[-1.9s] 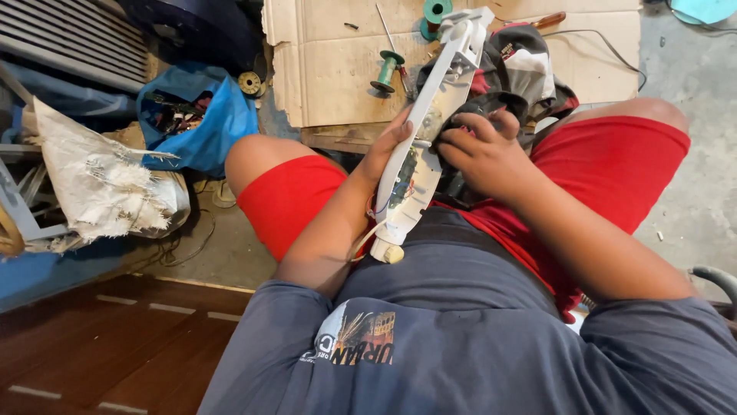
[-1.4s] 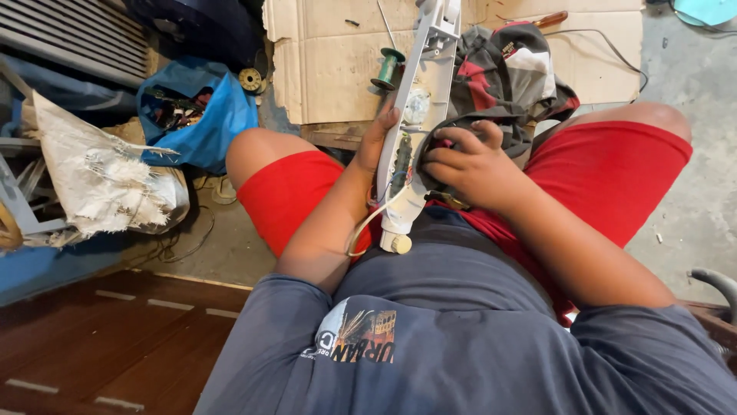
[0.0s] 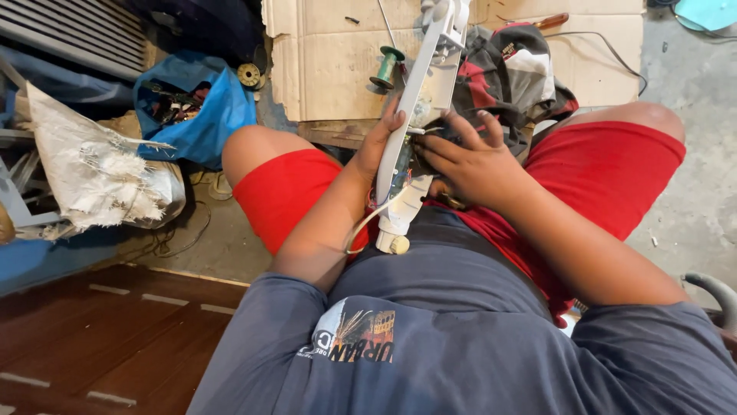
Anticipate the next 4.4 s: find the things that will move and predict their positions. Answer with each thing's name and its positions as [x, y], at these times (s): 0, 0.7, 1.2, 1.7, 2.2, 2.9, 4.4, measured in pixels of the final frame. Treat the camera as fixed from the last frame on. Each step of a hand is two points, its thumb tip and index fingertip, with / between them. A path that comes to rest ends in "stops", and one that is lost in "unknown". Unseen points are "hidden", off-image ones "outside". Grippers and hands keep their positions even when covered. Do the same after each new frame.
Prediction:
grey, black and red rag: [504, 86] [506, 90] [505, 90] [502, 87] [501, 89] [498, 96] [490, 101]
left hand: [399, 107]/[408, 83] [409, 110]/[413, 85] [411, 114]/[407, 89] [409, 114]/[406, 86] [416, 118]/[413, 90] [399, 120]/[405, 88] [387, 123]/[393, 91]
right hand: [422, 201]/[424, 159] [440, 165]/[439, 155] [428, 205]/[425, 183] [462, 143]/[460, 129] [428, 198]/[432, 163] [433, 204]/[430, 189] [438, 205]/[434, 190]

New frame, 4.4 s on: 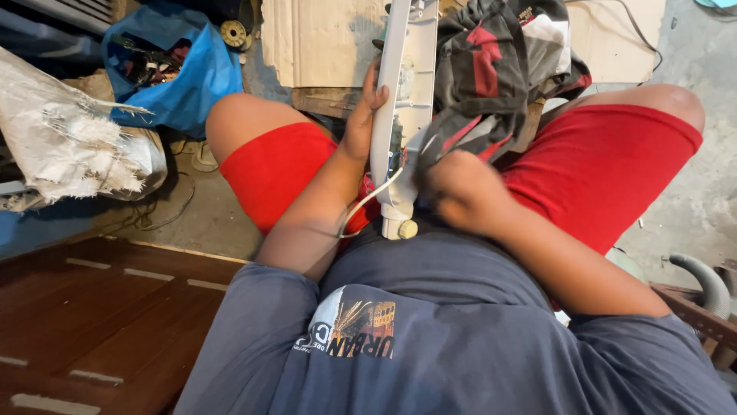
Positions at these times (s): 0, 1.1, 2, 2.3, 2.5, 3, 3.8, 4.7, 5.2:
white plastic fan stand housing: [410, 90] [415, 101] [414, 92] [417, 89] [420, 86] [429, 94] [425, 75] [410, 87] [401, 24]
grey, black and red rag: [501, 75] [500, 84] [505, 76] [505, 68] [505, 62] [510, 63] [514, 51] [514, 66] [549, 31]
left hand: [387, 95]/[393, 60] [394, 102]/[400, 66] [398, 93]/[393, 58] [398, 89]/[395, 57] [403, 82]/[395, 52] [410, 77]/[407, 45] [411, 76]/[402, 42] [385, 98]/[420, 80] [365, 25]/[428, 1]
right hand: [438, 188]/[435, 171] [434, 218]/[418, 205] [421, 246]/[413, 214] [423, 224]/[427, 207] [415, 230]/[409, 202] [414, 230]/[413, 194] [494, 147]/[490, 147] [500, 138]/[494, 129] outside

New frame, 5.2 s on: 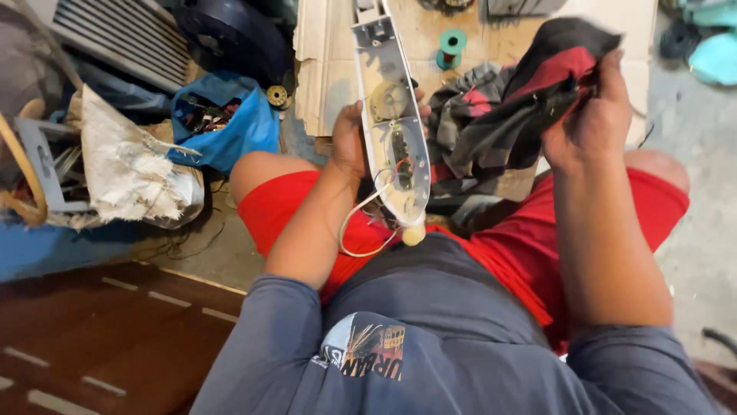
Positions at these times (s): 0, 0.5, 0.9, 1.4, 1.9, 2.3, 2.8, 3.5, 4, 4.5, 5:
white plastic fan stand housing: [388, 101] [327, 21] [399, 147] [438, 170] [384, 230] [381, 239] [380, 237] [381, 248] [379, 243] stops
grey, black and red rag: [512, 110] [494, 120] [549, 81] [559, 85] [515, 96] [503, 101] [506, 98] [510, 98] [504, 101] stops
left hand: [358, 102]/[412, 85] [308, 60]/outside [436, 168]/[411, 92] [464, 212]/[419, 172] [387, 135]/[381, 111] [391, 138]/[408, 119] [391, 142]/[414, 129] [393, 142]/[408, 130] [391, 140]/[405, 124] [388, 145]/[399, 133] [383, 138]/[394, 123]
right hand: [617, 53]/[575, 66] [534, 75]/[530, 72] [531, 58]/[511, 42] [547, 49]/[517, 47] [444, 92]/[427, 104] [436, 123]/[430, 110] [587, 24]/[606, 17] [433, 157]/[426, 151] [447, 143]/[452, 141] [440, 151]/[429, 134] [422, 161]/[417, 132]

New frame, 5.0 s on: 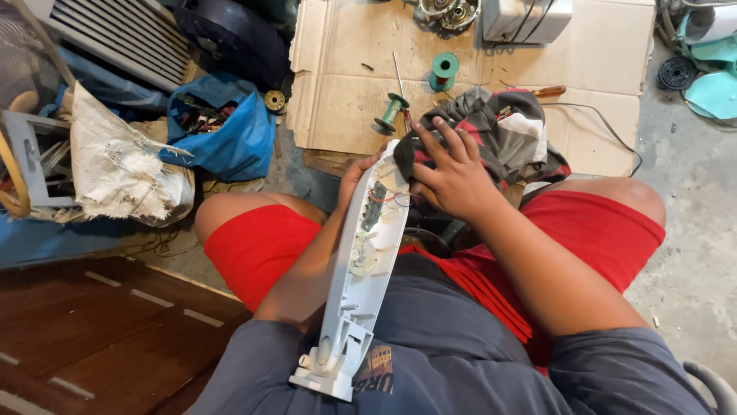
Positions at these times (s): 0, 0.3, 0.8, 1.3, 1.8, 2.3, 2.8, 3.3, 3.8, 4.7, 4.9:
grey, black and red rag: [489, 138] [489, 140] [496, 135] [495, 132] [497, 131] [503, 131] [496, 135] [496, 138] [494, 137] [466, 155] [482, 147]
left hand: [373, 160]/[386, 145] [373, 158]/[389, 144] [373, 150]/[393, 140] [381, 158]/[398, 141] [383, 160]/[399, 142] [364, 176]/[378, 162] [387, 167]/[408, 149] [390, 168]/[410, 151] [384, 165]/[404, 145] stops
right hand: [407, 191]/[405, 160] [408, 188]/[407, 158] [412, 180]/[413, 159] [419, 204]/[416, 183] [416, 205]/[413, 180] [423, 196]/[420, 181] [426, 195]/[416, 182] [418, 199]/[414, 185] [416, 204]/[412, 187] [460, 149]/[460, 134] [440, 166]/[441, 154]

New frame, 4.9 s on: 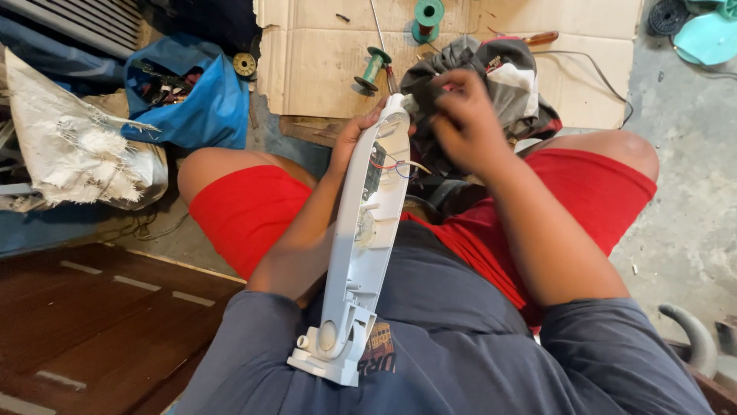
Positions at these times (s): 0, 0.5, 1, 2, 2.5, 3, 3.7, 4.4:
white plastic fan stand housing: [363, 235] [364, 232] [349, 213] [368, 238] [362, 230] [375, 227] [364, 221] [349, 220]
grey, black and red rag: [484, 92] [484, 92] [471, 100] [487, 74] [465, 93] [463, 92] [471, 90] [445, 100]
left hand: [372, 121]/[391, 99] [371, 112]/[381, 89] [341, 93]/[348, 64] [398, 128]/[429, 134] [362, 98]/[412, 115] [368, 101]/[408, 111] [358, 95]/[408, 107] [333, 85]/[391, 96]
right hand: [438, 117]/[439, 103] [423, 130]/[412, 132] [405, 185]/[408, 159] [403, 93]/[399, 80] [470, 46]/[471, 46] [419, 151]/[418, 125] [418, 156]/[424, 130] [472, 142]/[471, 131]

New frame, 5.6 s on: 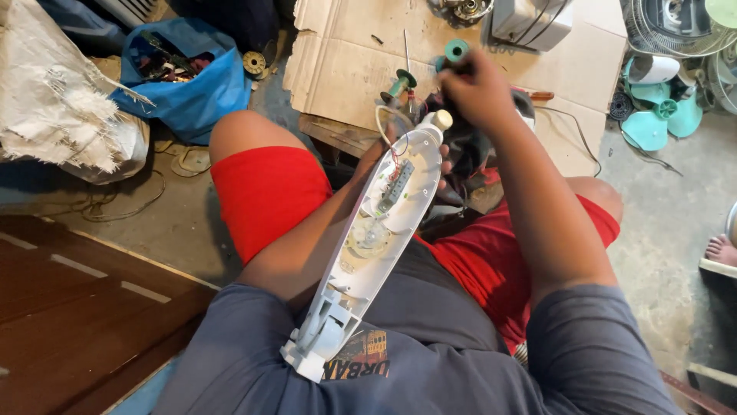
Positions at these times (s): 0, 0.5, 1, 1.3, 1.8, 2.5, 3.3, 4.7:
white plastic fan stand housing: [368, 240] [380, 234] [404, 234] [408, 239] [414, 241] [392, 241] [389, 230] [395, 244]
grey, black and red rag: [472, 144] [505, 126] [533, 112] [519, 122] [536, 118] [513, 121] [528, 121] [512, 125]
left hand: [389, 126]/[438, 137] [393, 120]/[438, 128] [416, 109]/[458, 118] [424, 113]/[442, 122] [448, 117]/[445, 136] [430, 119]/[432, 138] [432, 116]/[430, 128] [429, 120]/[432, 138]
right hand: [441, 83]/[452, 70] [615, 70]/[586, 78] [592, 85]/[617, 75] [484, 170]/[473, 154] [484, 187]/[472, 157] [456, 211]/[447, 168] [463, 211]/[450, 160] [455, 218]/[461, 186]

